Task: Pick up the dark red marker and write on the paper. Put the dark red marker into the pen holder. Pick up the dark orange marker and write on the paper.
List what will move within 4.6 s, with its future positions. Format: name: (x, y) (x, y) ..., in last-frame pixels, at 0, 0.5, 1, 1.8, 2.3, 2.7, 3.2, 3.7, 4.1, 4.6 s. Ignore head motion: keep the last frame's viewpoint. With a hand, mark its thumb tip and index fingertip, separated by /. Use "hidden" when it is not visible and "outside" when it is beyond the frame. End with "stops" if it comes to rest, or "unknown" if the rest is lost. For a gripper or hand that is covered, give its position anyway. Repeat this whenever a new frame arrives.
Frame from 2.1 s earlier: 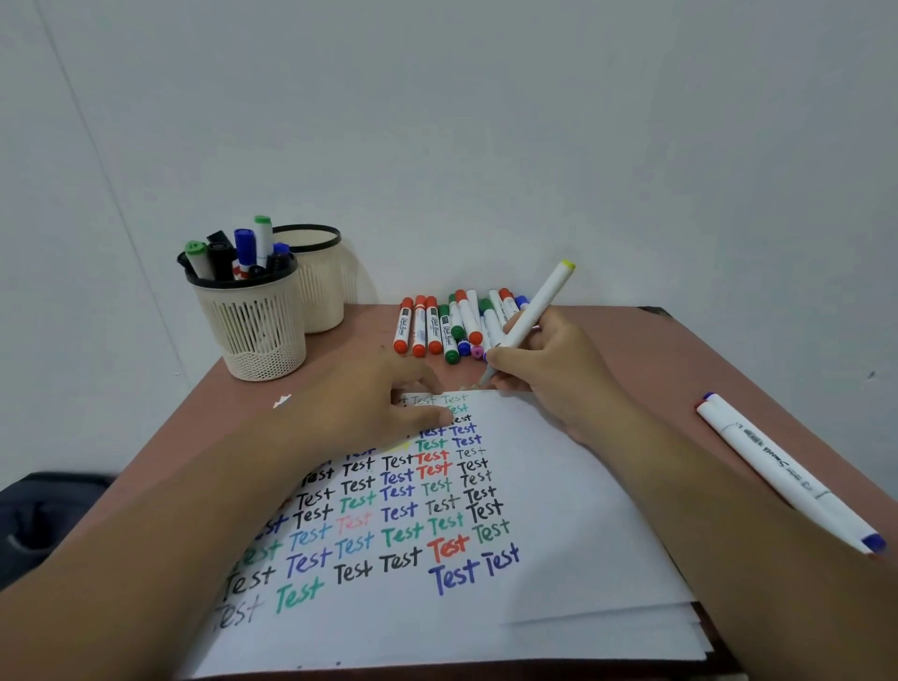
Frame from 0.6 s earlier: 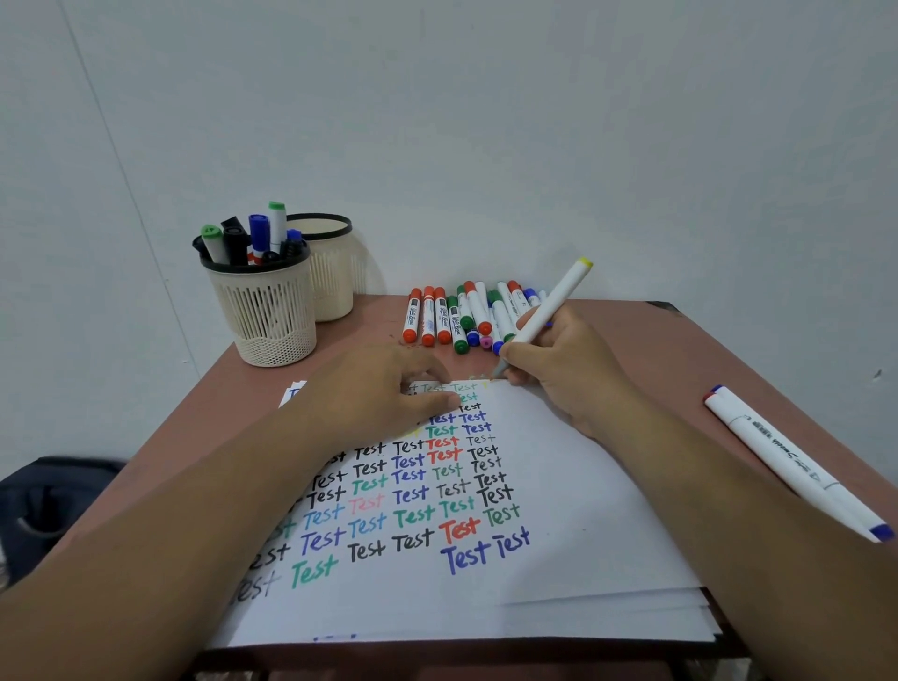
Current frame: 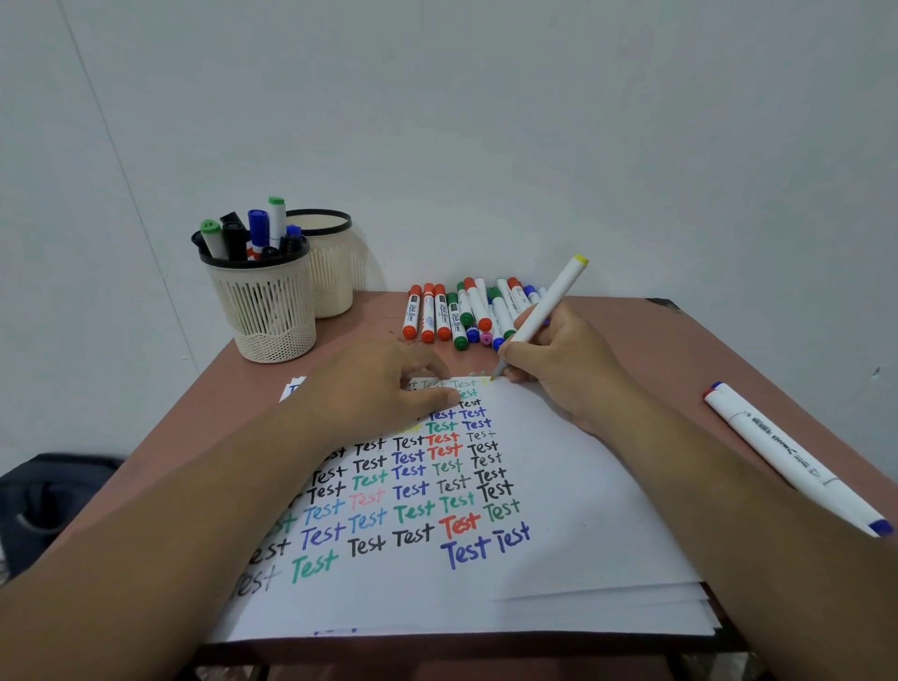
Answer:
white marker with yellow ends: (542, 312) (548, 311) (545, 312) (551, 311) (552, 309) (564, 299) (529, 314) (510, 339) (505, 335) (482, 348)
left hand: (462, 390)/(453, 372) (460, 390)/(451, 373) (462, 391)/(451, 372) (460, 389)/(448, 371) (461, 391)/(450, 371) (414, 352)/(421, 330) (431, 361)/(441, 352) (423, 357)/(449, 353) (415, 347)/(446, 341) (431, 355)/(421, 314)
right hand: (505, 350)/(517, 330) (511, 350)/(521, 326) (509, 350)/(520, 331) (512, 348)/(526, 329) (514, 348)/(527, 326) (515, 326)/(531, 304) (500, 336)/(498, 320) (474, 365)/(476, 337) (477, 350)/(471, 327) (478, 364)/(469, 326)

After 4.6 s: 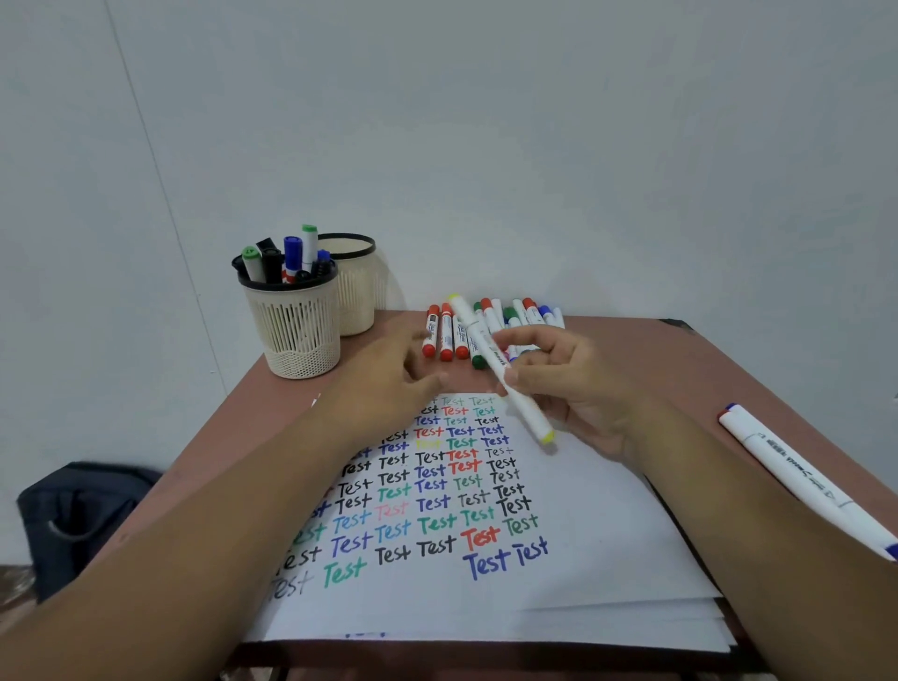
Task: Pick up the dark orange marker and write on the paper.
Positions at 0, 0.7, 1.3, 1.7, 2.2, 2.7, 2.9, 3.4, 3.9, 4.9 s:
white marker with yellow ends: (501, 368) (534, 337) (399, 177) (350, 184) (328, 249) stops
red whiteboard marker with black label: (431, 331) (431, 331) (431, 331) (431, 331) (431, 331) (428, 322) (431, 319) (473, 284) (507, 308) (520, 345)
left hand: (451, 374)/(441, 334) (466, 443)/(443, 392) (442, 428)/(413, 373) (415, 412)/(389, 368) (410, 429)/(403, 373) (410, 426)/(397, 376) (410, 424)/(398, 385) (448, 320)/(452, 318) (479, 326)/(479, 326) (430, 374)/(441, 373)
right hand: (497, 383)/(488, 347) (518, 349)/(575, 269) (384, 200)/(443, 90) (340, 204)/(383, 104) (362, 242)/(348, 206) (426, 350)/(421, 351) (426, 336)/(419, 332) (531, 254)/(502, 263) (520, 290)/(507, 294) (491, 367)/(504, 354)

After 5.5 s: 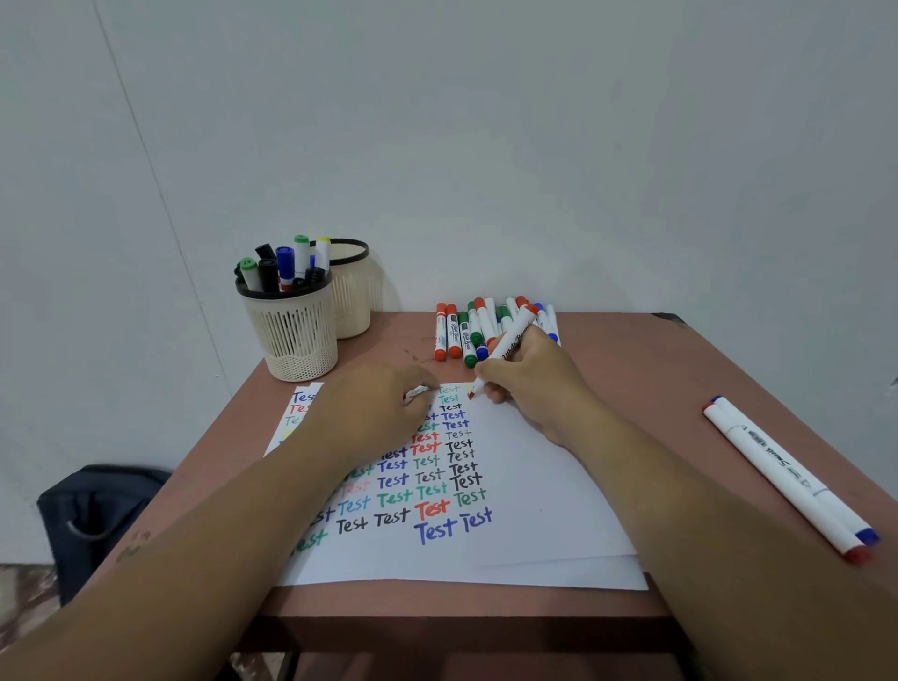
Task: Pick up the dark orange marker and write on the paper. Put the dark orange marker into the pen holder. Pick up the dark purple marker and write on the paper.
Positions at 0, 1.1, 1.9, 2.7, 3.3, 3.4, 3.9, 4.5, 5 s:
red whiteboard marker with black label: (504, 348) (510, 343) (507, 346) (514, 341) (519, 339) (519, 339) (519, 339) (520, 332) (488, 349)
right hand: (483, 369)/(491, 355) (485, 366)/(495, 352) (484, 367)/(494, 353) (486, 367)/(495, 344) (492, 359)/(502, 340) (491, 360)/(502, 339) (489, 360)/(498, 345) (484, 355)/(496, 337) (477, 365)/(472, 348)

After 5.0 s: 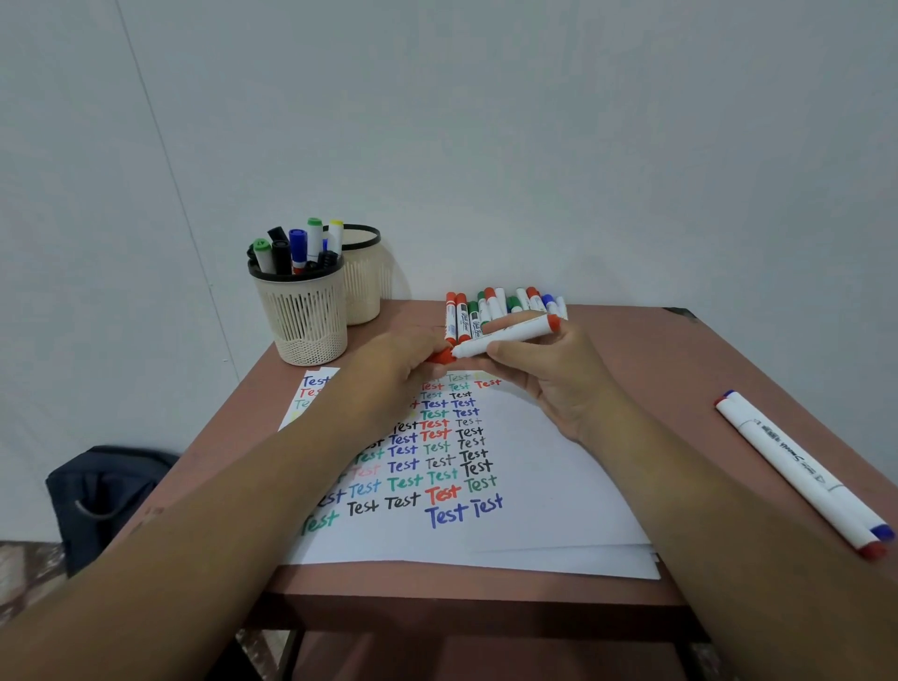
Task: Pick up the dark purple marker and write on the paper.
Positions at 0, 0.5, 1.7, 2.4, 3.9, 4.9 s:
red whiteboard marker with black label: (501, 337) (491, 346) (486, 347) (480, 284) (315, 256) (315, 256)
orange-red whiteboard marker with blue label: (450, 317) (450, 317) (450, 317) (450, 317) (450, 317) (419, 305)
left hand: (440, 357)/(442, 368) (420, 373)/(432, 372) (442, 359)/(398, 391) (396, 384)/(380, 351) (377, 385)/(385, 365) (389, 365)/(384, 324)
right hand: (489, 352)/(484, 335) (475, 359)/(472, 341) (494, 357)/(488, 352) (473, 297)/(481, 209) (382, 247)/(361, 243) (457, 277)/(439, 281)

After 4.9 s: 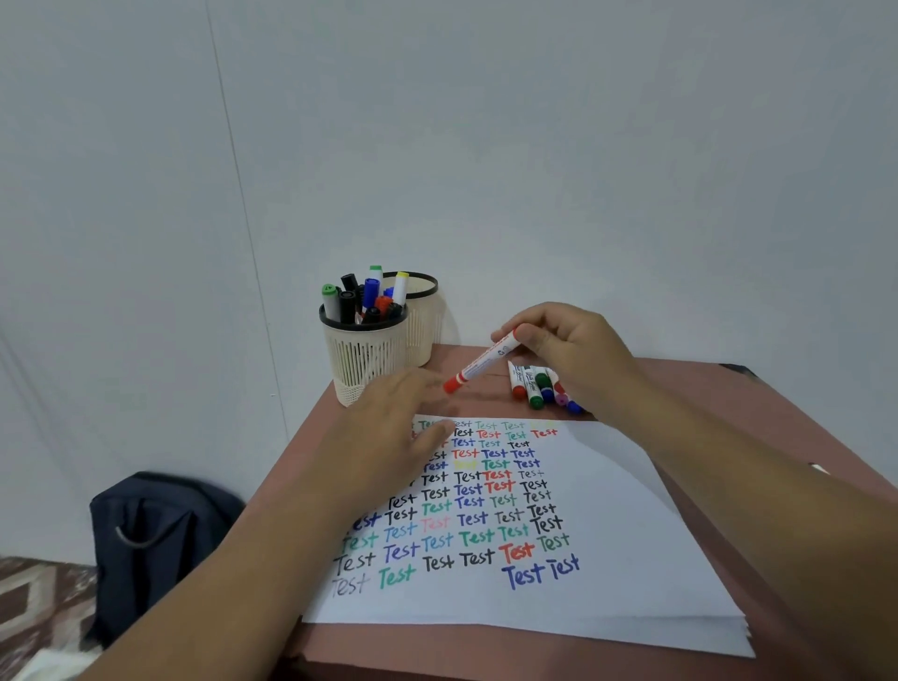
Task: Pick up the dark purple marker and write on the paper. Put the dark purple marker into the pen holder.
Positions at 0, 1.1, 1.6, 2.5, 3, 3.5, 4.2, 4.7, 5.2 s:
orange-red whiteboard marker with blue label: (484, 359) (596, 377) (593, 385) (590, 388) (599, 385) (598, 384) (604, 381) stops
left hand: (452, 418)/(446, 375) (478, 425)/(453, 389) (472, 446)/(471, 427) stops
right hand: (521, 332)/(504, 336) (581, 372)/(578, 368) (553, 412)/(565, 397) (552, 413)/(563, 397) (560, 410)/(571, 396) (557, 412)/(568, 396) (563, 413)/(573, 397) (563, 413)/(573, 397) (571, 408)/(580, 393)

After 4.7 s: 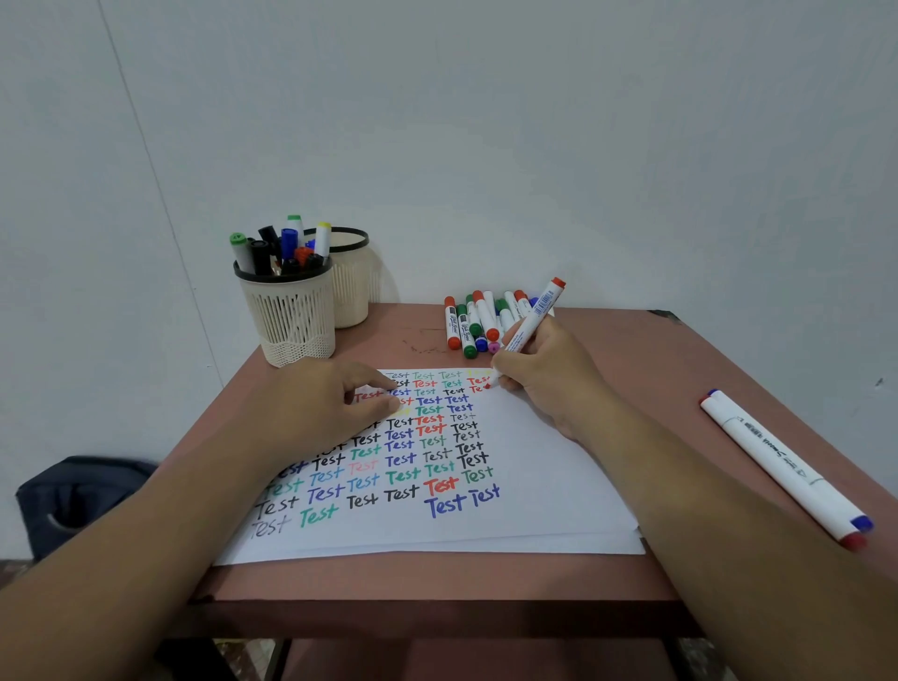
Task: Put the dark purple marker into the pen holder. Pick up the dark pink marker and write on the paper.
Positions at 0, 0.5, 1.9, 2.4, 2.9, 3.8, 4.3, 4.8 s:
orange-red whiteboard marker with blue label: (530, 326) (535, 324) (523, 321) (469, 345) (440, 362) (430, 354) (372, 199) (311, 206)
left hand: (398, 393)/(397, 379) (397, 393)/(396, 380) (357, 372)/(380, 333) (374, 378)/(374, 332) (388, 388)/(383, 340) (394, 379)/(367, 314) (363, 370)/(357, 381) (361, 364)/(347, 379)
right hand: (492, 358)/(501, 342) (500, 353)/(508, 338) (501, 335)/(495, 328) (472, 354)/(465, 340) (451, 372)/(442, 353) (452, 361)/(428, 336) (374, 218)/(373, 91) (304, 217)/(328, 137)

